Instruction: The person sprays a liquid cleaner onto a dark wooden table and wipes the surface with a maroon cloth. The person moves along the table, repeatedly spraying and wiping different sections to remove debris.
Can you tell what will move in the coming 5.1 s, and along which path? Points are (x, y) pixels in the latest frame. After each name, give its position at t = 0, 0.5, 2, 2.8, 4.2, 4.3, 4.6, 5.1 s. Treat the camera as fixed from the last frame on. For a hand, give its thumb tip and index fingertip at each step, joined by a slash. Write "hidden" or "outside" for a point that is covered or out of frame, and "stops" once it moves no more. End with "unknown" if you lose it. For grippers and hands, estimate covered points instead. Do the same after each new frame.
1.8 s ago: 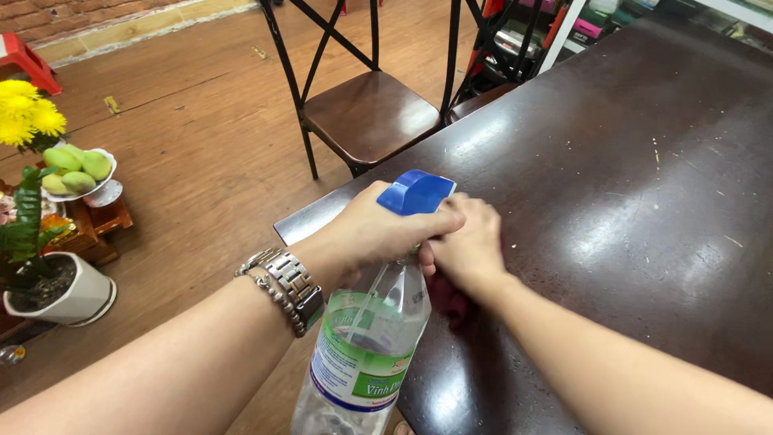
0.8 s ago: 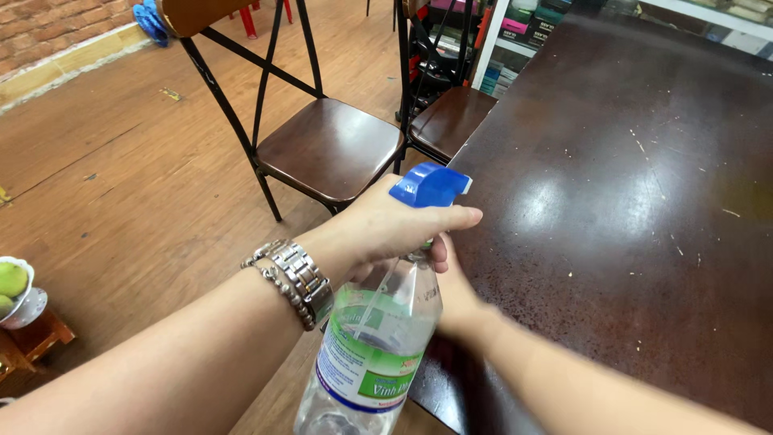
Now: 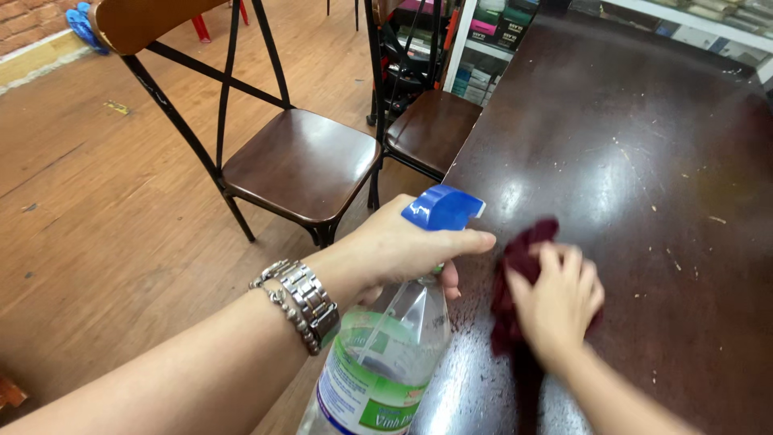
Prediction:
clear spray bottle with blue trigger: (393, 338) (404, 335) (645, 399) (741, 397) (767, 419) (747, 421) (688, 417) (521, 358)
maroon cloth: (525, 284) (581, 280) (666, 374) (701, 426) outside outside outside outside
left hand: (487, 242)/(467, 259) (507, 246)/(482, 258) outside/(753, 353) outside outside outside outside (679, 329)/(631, 329)
right hand: (496, 269)/(520, 243) (553, 263)/(578, 242) (651, 306)/(663, 285) (682, 434)/(707, 395) outside outside (678, 369)/(678, 364) (540, 339)/(552, 331)

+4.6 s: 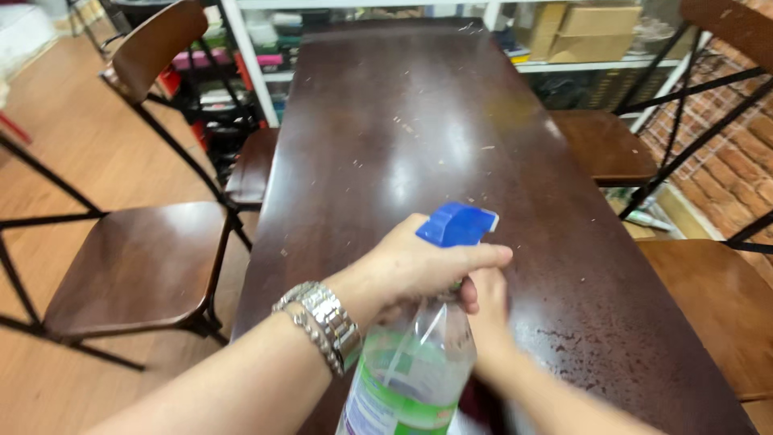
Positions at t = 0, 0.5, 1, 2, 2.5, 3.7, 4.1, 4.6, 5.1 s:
clear spray bottle with blue trigger: (417, 344) (278, 380) (210, 349) (237, 230) (308, 219) (343, 163) (311, 112) (293, 89) (275, 76)
maroon cloth: (550, 361) (465, 367) (381, 373) (354, 275) (409, 269) (438, 201) (407, 158) (377, 115) (313, 62)
left hand: (508, 254)/(487, 281) (371, 284)/(353, 299) (305, 275)/(304, 293) (308, 171)/(303, 195) (388, 164)/(371, 182) (416, 118)/(411, 135) (375, 71)/(364, 94) (345, 45)/(334, 69) (325, 32)/(316, 54)
right hand: (456, 293)/(457, 288) (361, 329)/(369, 316) (359, 317)/(372, 295) (325, 238)/(347, 215) (385, 224)/(409, 207) (439, 186)/(456, 163) (380, 133)/(390, 117) (351, 98)/(365, 100) (319, 83)/(333, 67)

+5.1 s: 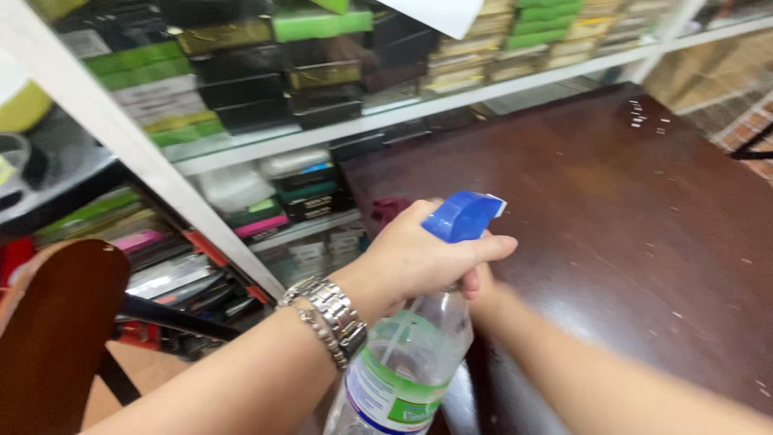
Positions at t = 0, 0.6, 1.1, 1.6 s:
clear spray bottle with blue trigger: (413, 335) (462, 326) (542, 384) outside
maroon cloth: (391, 217) (467, 170) (519, 242) (689, 421)
left hand: (512, 242)/(481, 272) (561, 244)/(531, 267) (672, 315)/(626, 339) outside
right hand: (414, 255)/(426, 221) (469, 198)/(478, 168) (547, 306)/(564, 280) (631, 377)/(637, 391)

